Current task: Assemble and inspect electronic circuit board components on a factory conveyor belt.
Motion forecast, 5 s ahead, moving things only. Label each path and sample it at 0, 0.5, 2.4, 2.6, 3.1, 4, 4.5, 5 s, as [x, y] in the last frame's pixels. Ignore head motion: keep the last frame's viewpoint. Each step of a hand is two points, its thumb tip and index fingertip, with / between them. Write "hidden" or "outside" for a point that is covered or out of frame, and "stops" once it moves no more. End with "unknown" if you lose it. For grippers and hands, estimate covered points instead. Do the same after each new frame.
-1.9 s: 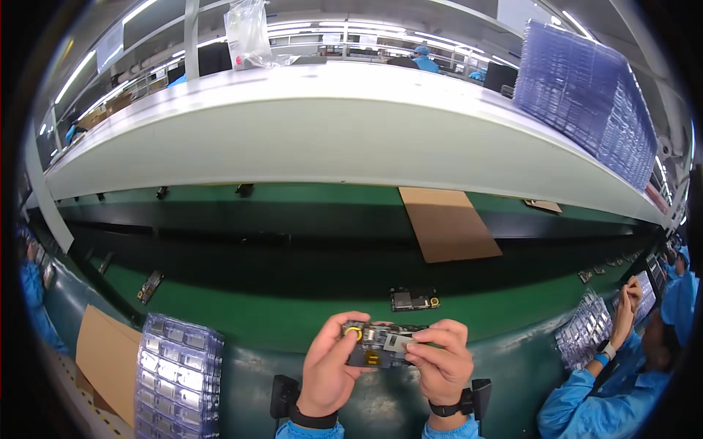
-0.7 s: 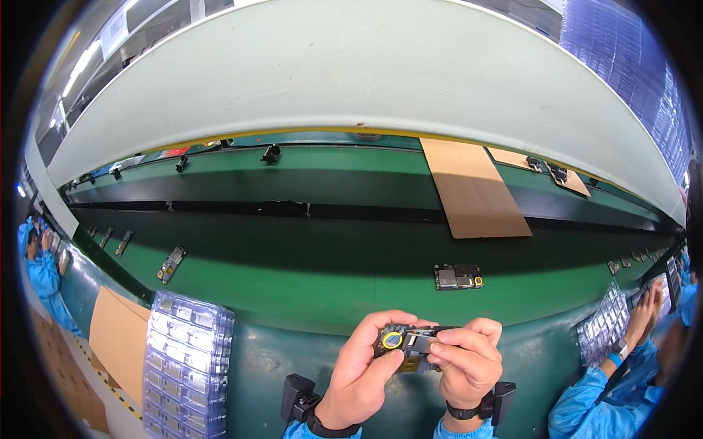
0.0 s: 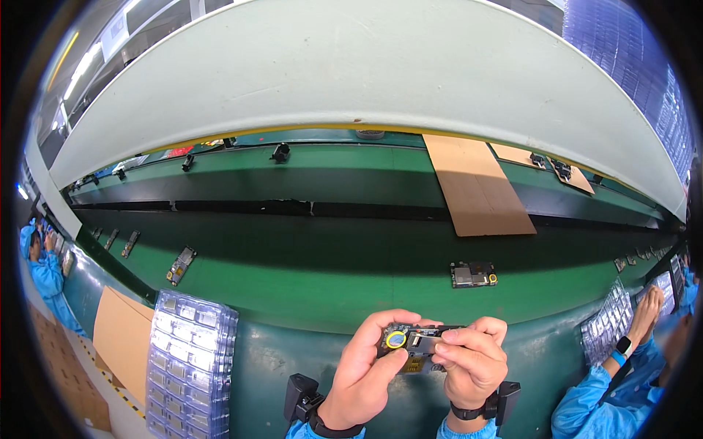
circuit board with yellow ring: [417, 346] [417, 346] [410, 348] [411, 349] [413, 348] [435, 351] [436, 350] [441, 338]
small metal shield cover: [424, 344] [424, 344] [417, 347] [417, 348] [418, 345] [434, 350] [434, 350] [438, 340]
left hand: [403, 351]/[414, 315] [405, 351]/[413, 318] [403, 342]/[410, 324] [403, 343]/[407, 326] [405, 345]/[405, 327] [421, 351]/[420, 333] [422, 347]/[420, 332] [429, 343]/[427, 331]
right hand: [422, 361]/[434, 346] [424, 359]/[434, 344] [419, 359]/[425, 349] [419, 359]/[423, 351] [420, 358]/[426, 348] [444, 349]/[457, 333] [444, 348]/[457, 334] [434, 342]/[456, 316]

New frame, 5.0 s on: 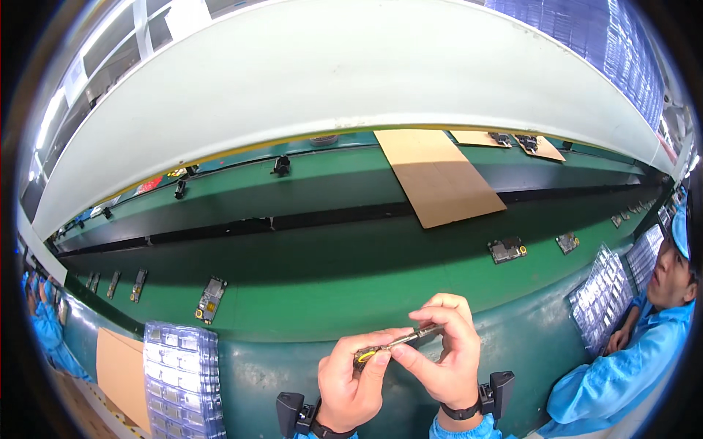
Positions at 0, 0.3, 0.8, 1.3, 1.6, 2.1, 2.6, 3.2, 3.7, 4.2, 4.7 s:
circuit board with yellow ring: [398, 344] [406, 343] [409, 347] [413, 345] [410, 339] [398, 342] [374, 308] [405, 278] [435, 276] stops
small metal shield cover: [397, 345] [396, 343] [396, 339] [393, 337] [396, 334] [380, 339] [381, 304] [404, 283] hidden hidden hidden
left hand: [385, 350]/[383, 337] [390, 345]/[389, 331] [389, 348]/[383, 323] [379, 344]/[377, 316] [379, 338]/[383, 318] [366, 328]/[366, 319] [316, 305]/[312, 301] [323, 308]/[320, 304] [313, 308]/[312, 305] [310, 301]/[309, 298] [315, 298]/[314, 295]
right hand: [393, 347]/[414, 318] [395, 345]/[419, 321] [407, 346]/[414, 316] [411, 341]/[415, 315] [416, 331]/[418, 315] [402, 334]/[401, 325] [386, 311]/[383, 315] [413, 302]/[430, 290] [415, 293]/[426, 276] [390, 291]/[393, 277] [202, 385]/[189, 374]

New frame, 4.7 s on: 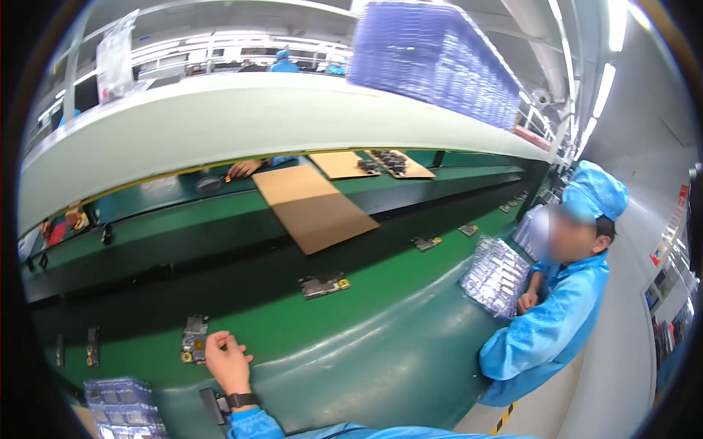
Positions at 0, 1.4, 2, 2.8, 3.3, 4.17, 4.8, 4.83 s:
circuit board with yellow ring: [194, 339] [183, 361] [183, 354] [199, 331] [226, 349] [297, 396] [288, 385] [289, 385]
small metal shield cover: hidden hidden hidden hidden [177, 426] [326, 357] stops
left hand: [228, 338]/[227, 336] [251, 328]/[249, 326] [248, 325]/[246, 323] [255, 337]/[232, 322] [243, 331]/[226, 316] [310, 375]/[304, 341] [308, 375]/[312, 342] [308, 375]/[312, 342]
right hand: outside/[143, 430] outside/[137, 437] outside outside/[117, 433] [192, 430]/[177, 424] [342, 364]/[337, 359] stops

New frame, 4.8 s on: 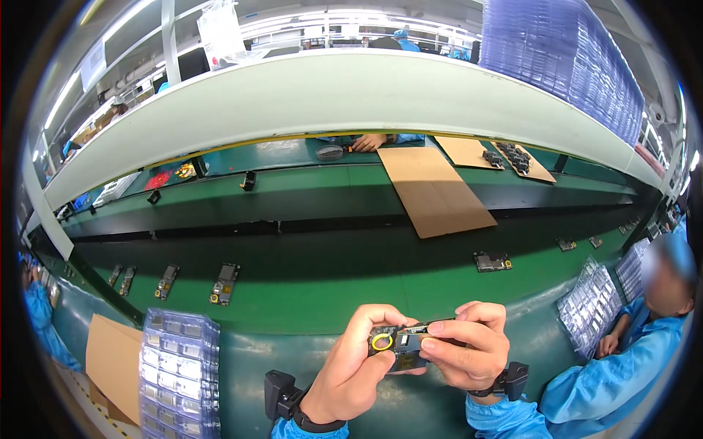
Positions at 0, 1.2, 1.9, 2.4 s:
circuit board with yellow ring: [402, 346] [410, 338] stops
left hand: [388, 350]/[404, 318] [401, 339]/[393, 322] [411, 336]/[402, 320] [410, 337]/[403, 324]
right hand: [425, 351]/[422, 344] [429, 340]/[437, 332] [431, 335]/[445, 325] [427, 336]/[435, 319]

